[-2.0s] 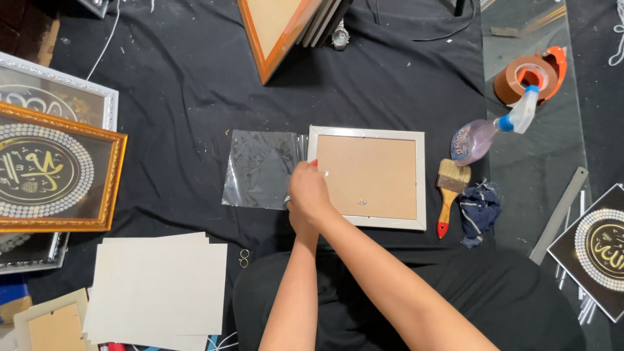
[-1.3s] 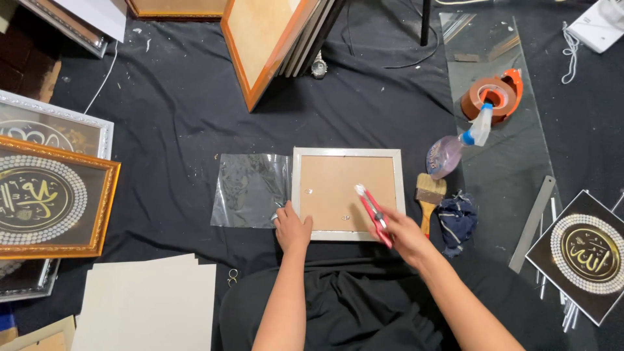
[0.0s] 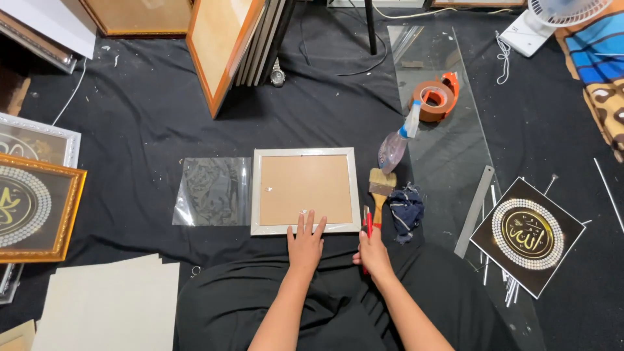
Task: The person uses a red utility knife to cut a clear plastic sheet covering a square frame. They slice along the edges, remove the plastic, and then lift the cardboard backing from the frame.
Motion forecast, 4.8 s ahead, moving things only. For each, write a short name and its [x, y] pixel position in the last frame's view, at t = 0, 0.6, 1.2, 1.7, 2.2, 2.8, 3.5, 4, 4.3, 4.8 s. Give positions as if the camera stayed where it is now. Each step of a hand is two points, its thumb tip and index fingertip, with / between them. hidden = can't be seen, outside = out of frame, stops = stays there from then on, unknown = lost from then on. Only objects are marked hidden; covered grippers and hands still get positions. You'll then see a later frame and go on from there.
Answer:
red utility knife: [368, 228] [356, 227] [356, 227] [361, 228] [360, 228] [363, 243] [365, 243] [365, 242] [363, 230] [365, 240]
left hand: [321, 241]/[325, 218] [313, 243]/[324, 220] [312, 244]/[324, 219] [319, 238]/[325, 220] [334, 232]/[334, 211] [339, 232]/[350, 203] [341, 228]/[348, 210] [347, 218]/[350, 210] [346, 215]/[350, 208] [342, 220]/[354, 211]
right hand: [364, 232]/[365, 229] [351, 237]/[357, 225] [354, 236]/[358, 227] [361, 234]/[362, 226] [360, 232]/[362, 225] [363, 233]/[361, 227] [365, 229]/[360, 234] stops

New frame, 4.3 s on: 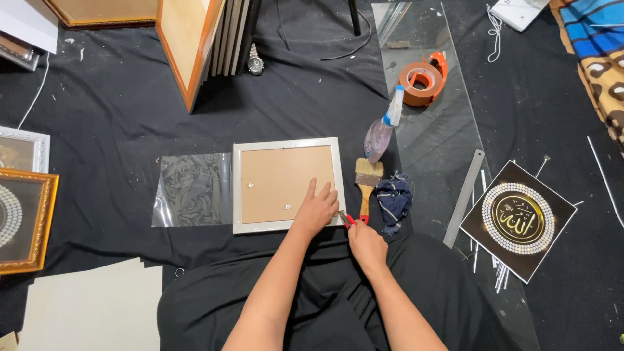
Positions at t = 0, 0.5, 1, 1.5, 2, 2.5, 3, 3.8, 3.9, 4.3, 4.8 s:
red utility knife: [350, 223] [354, 233] [359, 225] [339, 220] [355, 218] [347, 132] [348, 112] [356, 213] [358, 200] [342, 205] [342, 204]
brown cardboard backing board: [287, 183] [287, 183] [283, 179] [281, 192] [293, 187] [294, 111] [299, 104] stops
left hand: [333, 208]/[337, 202] [329, 214]/[341, 204] [333, 201]/[344, 182] [323, 238]/[308, 207] [276, 228]/[263, 223] [315, 231]/[312, 217] [309, 224]/[313, 211] [307, 223]/[314, 217] [309, 228]/[315, 219] [316, 213]/[282, 190] [319, 215]/[285, 188]
right hand: [354, 226]/[354, 225] [356, 223]/[353, 229] [355, 208]/[354, 220] [323, 219]/[331, 213] [341, 209]/[352, 207] [336, 131]/[344, 128] [339, 111]/[347, 113] [344, 215]/[351, 207] [346, 204]/[355, 205] [330, 213]/[344, 202] [329, 212]/[345, 204]

